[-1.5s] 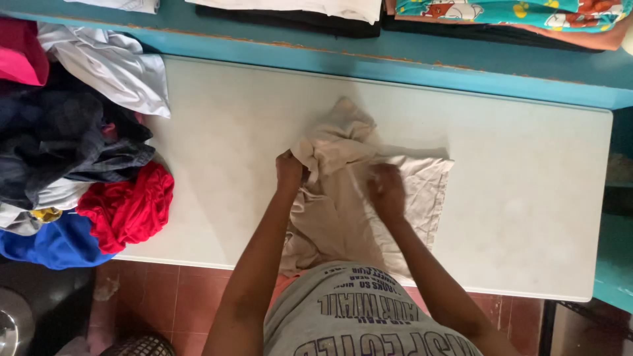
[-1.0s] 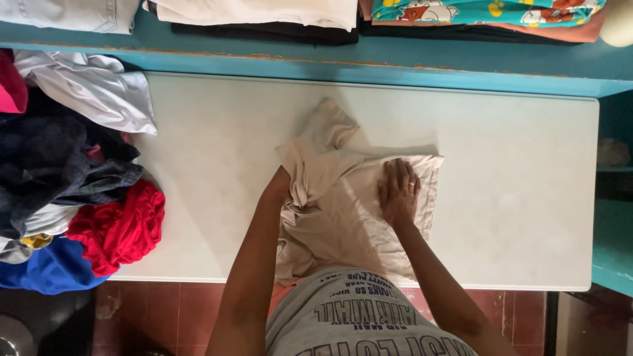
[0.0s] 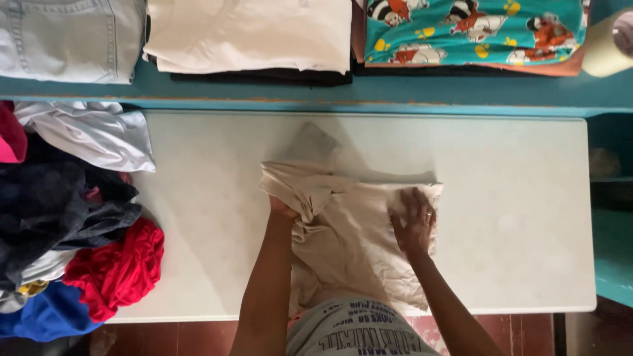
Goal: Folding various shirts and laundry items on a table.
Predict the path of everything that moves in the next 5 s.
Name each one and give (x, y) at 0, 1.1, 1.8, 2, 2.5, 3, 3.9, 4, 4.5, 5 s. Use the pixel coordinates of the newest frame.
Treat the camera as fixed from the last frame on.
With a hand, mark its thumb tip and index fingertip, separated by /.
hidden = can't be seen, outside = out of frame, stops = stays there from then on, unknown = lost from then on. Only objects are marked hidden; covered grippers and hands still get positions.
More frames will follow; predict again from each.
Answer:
beige twist-front shirt: (348, 227) (340, 206) (348, 195) (346, 199) (345, 194) (351, 194) (350, 190) (347, 189) (346, 195) (344, 196)
left hand: (276, 171)/(283, 166) (275, 138)/(288, 137) (298, 255)/(273, 231) (293, 254)/(272, 230) (305, 217)/(290, 206) (297, 212)/(302, 214) (305, 173)/(295, 168) (296, 171)/(294, 169) (281, 179)/(285, 183) (307, 219)/(286, 196)
right hand: (391, 213)/(406, 191) (399, 197)/(413, 177) (340, 249)/(335, 226) (349, 246)/(348, 222) (329, 224)/(328, 208) (319, 207)/(321, 201) (322, 213)/(322, 203) (329, 191)/(327, 192) (349, 164)/(341, 166) (358, 199)/(360, 182)

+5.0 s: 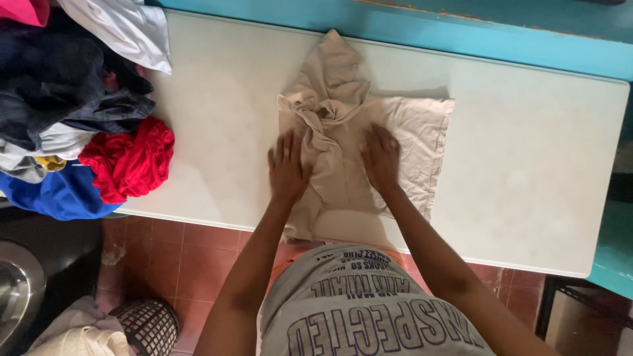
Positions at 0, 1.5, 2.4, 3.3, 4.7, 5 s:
beige twist-front shirt: (351, 140) (341, 162) (361, 163) (347, 174) (361, 185) (359, 181)
left hand: (310, 159)/(291, 133) (256, 230)/(251, 220) (269, 245)/(274, 243) (289, 222)/(276, 195) (353, 118)/(355, 91) (346, 106)/(339, 76)
right hand: (364, 146)/(369, 130) (352, 202)/(352, 182) (281, 143)/(286, 141) (383, 214)/(394, 192) (364, 133)/(370, 111) (419, 173)/(440, 155)

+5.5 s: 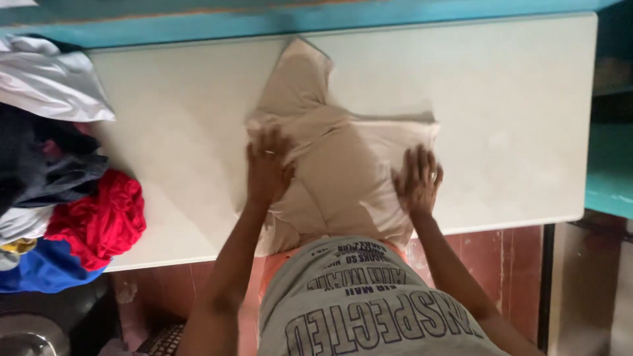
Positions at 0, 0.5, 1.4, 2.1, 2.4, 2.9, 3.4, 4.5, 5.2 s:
beige twist-front shirt: (336, 163) (329, 171) (325, 168) (327, 167) (324, 168) (320, 171) (318, 174) stops
left hand: (294, 161)/(288, 134) (251, 180)/(234, 158) (256, 189)/(250, 188) (262, 174)/(259, 169) (268, 155)/(265, 151) (258, 160)/(262, 163) (262, 161)/(255, 163) (270, 158)/(257, 152) (257, 137)/(258, 116)
right hand: (394, 175)/(409, 151) (383, 182)/(396, 159) (284, 191)/(285, 176) (287, 197)/(288, 191) (305, 166)/(303, 163) (305, 145)/(304, 141) (287, 153)/(284, 149) (312, 169)/(308, 161) (327, 157)/(330, 134)

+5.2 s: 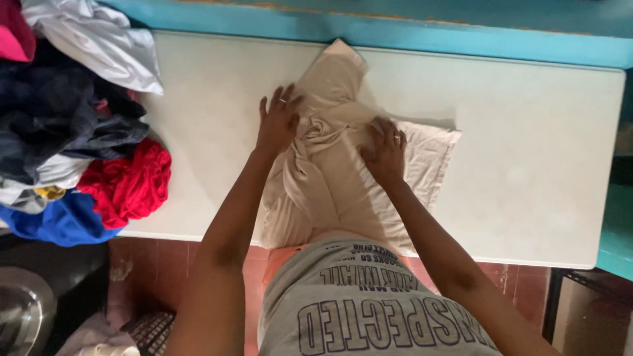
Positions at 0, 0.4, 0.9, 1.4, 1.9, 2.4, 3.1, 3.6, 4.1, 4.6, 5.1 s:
beige twist-front shirt: (346, 163) (354, 153) (358, 161) (367, 107) (378, 71) (377, 116) (373, 124) (380, 114) (390, 109) (384, 131) (381, 133)
left hand: (296, 117)/(301, 96) (288, 165)/(284, 155) (305, 95)/(283, 82) (286, 29)/(278, 27) (233, 110)/(242, 107) (296, 175)/(287, 143) (291, 198)/(285, 181) (320, 73)/(317, 50) (307, 118)/(298, 114) (291, 149)/(287, 130) (333, 150)/(333, 135)
right hand: (359, 147)/(367, 125) (333, 158)/(327, 147) (424, 147)/(458, 140) (491, 69)/(512, 60) (531, 121)/(529, 117) (416, 177)/(417, 167) (417, 212)/(420, 208) (462, 160)/(460, 153) (440, 169)/(444, 157) (447, 189)/(453, 172) (425, 171)/(427, 165)

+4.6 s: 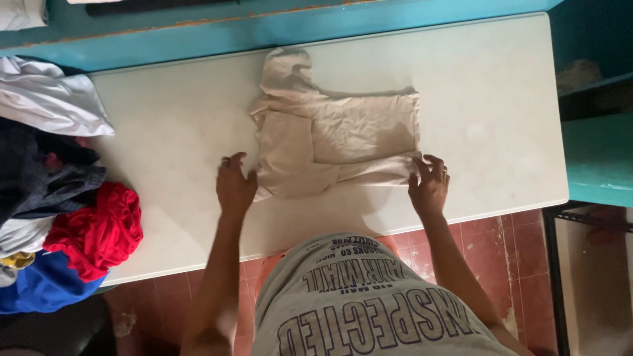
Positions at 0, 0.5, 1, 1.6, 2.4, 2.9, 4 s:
beige twist-front shirt: (336, 133) (334, 136) (337, 142) (334, 132) (331, 130) (332, 139) (330, 151)
left hand: (251, 172)/(243, 154) (293, 163)/(289, 149) (284, 137)/(275, 131) (264, 174)/(276, 170) (268, 157)/(268, 149) (303, 177)/(294, 153) (269, 107)/(262, 105)
right hand: (412, 175)/(412, 157) (385, 162)/(385, 156) (302, 140)/(306, 108) (313, 171)/(308, 167) (392, 158)/(397, 152) (382, 156)/(386, 136) (378, 100)/(387, 93)

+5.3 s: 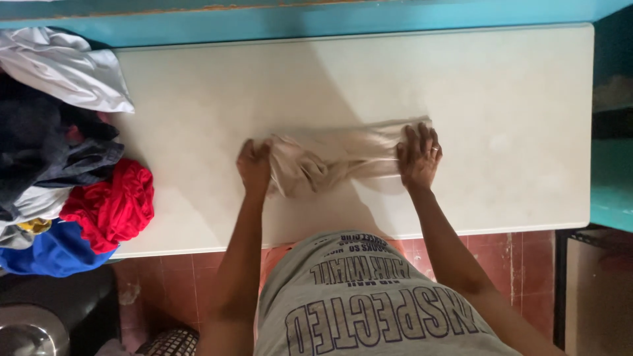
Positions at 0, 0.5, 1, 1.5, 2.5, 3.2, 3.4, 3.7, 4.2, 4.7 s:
beige twist-front shirt: (348, 158) (346, 151) (345, 148) (347, 146) (341, 147) (320, 149) (322, 150) (311, 151) (358, 96) (334, 141)
left hand: (268, 143)/(260, 152) (269, 132)/(267, 122) (297, 184)/(296, 177) (280, 131)/(280, 130) (312, 151)/(299, 123) (299, 133)/(311, 128) (301, 154)/(288, 138) (283, 158)/(265, 135) (295, 145)/(299, 143) (317, 173)/(304, 157)
right hand: (399, 145)/(408, 127) (384, 145)/(391, 128) (325, 171)/(316, 157) (343, 156)/(344, 135) (426, 141)/(425, 136) (353, 152)/(354, 131) (351, 143)/(353, 133) (347, 147)/(352, 143) (345, 143)/(353, 129) (356, 186)/(356, 178)

